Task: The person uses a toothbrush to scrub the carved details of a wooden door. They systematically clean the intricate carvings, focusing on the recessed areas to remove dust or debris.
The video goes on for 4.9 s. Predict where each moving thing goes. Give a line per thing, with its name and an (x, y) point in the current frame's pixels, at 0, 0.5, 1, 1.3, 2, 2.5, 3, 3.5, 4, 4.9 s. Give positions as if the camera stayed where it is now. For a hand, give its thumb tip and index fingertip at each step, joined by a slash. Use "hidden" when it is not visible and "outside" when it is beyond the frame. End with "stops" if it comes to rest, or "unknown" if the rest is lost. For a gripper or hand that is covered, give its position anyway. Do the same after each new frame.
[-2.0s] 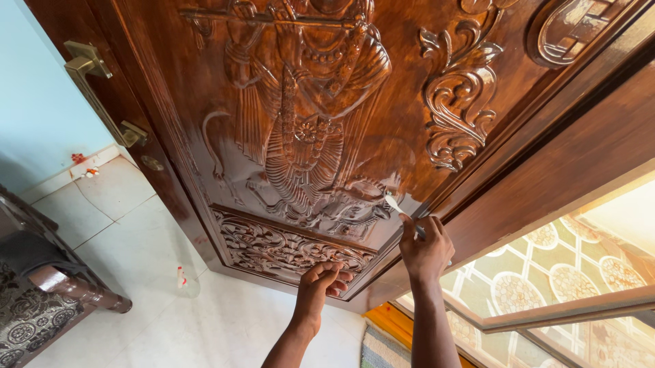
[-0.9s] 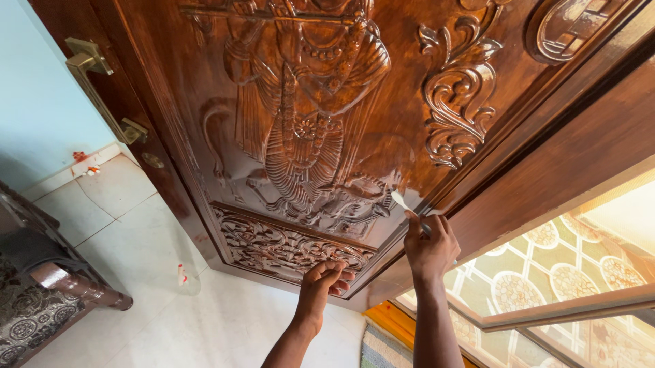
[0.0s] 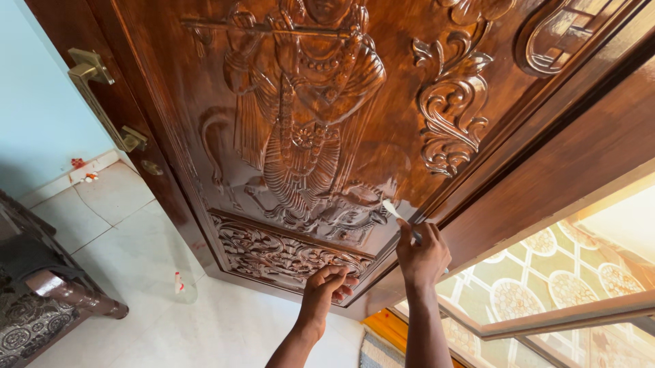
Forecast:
left hand: (344, 272)/(350, 273) (345, 273)/(351, 275) (345, 273)/(351, 275) (345, 273)/(352, 275) (348, 274)/(353, 278) (350, 272)/(354, 276) (341, 266)/(345, 259) (346, 270)/(349, 263) stops

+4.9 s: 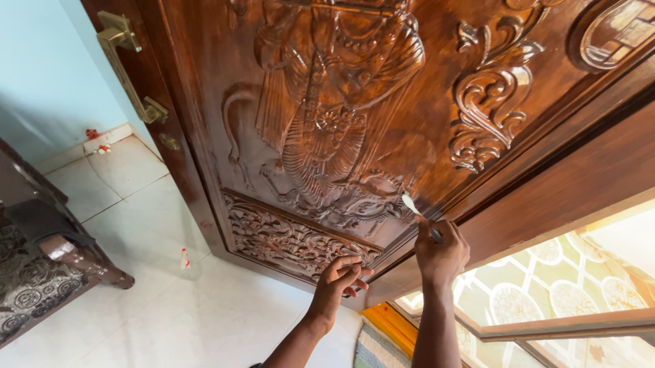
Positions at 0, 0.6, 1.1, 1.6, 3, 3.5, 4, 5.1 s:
left hand: (358, 266)/(361, 260) (356, 269)/(359, 264) (356, 271)/(359, 265) (353, 271)/(356, 266) (351, 271)/(354, 265) (353, 270)/(356, 263) (356, 265)/(357, 255) (388, 204)/(405, 179)

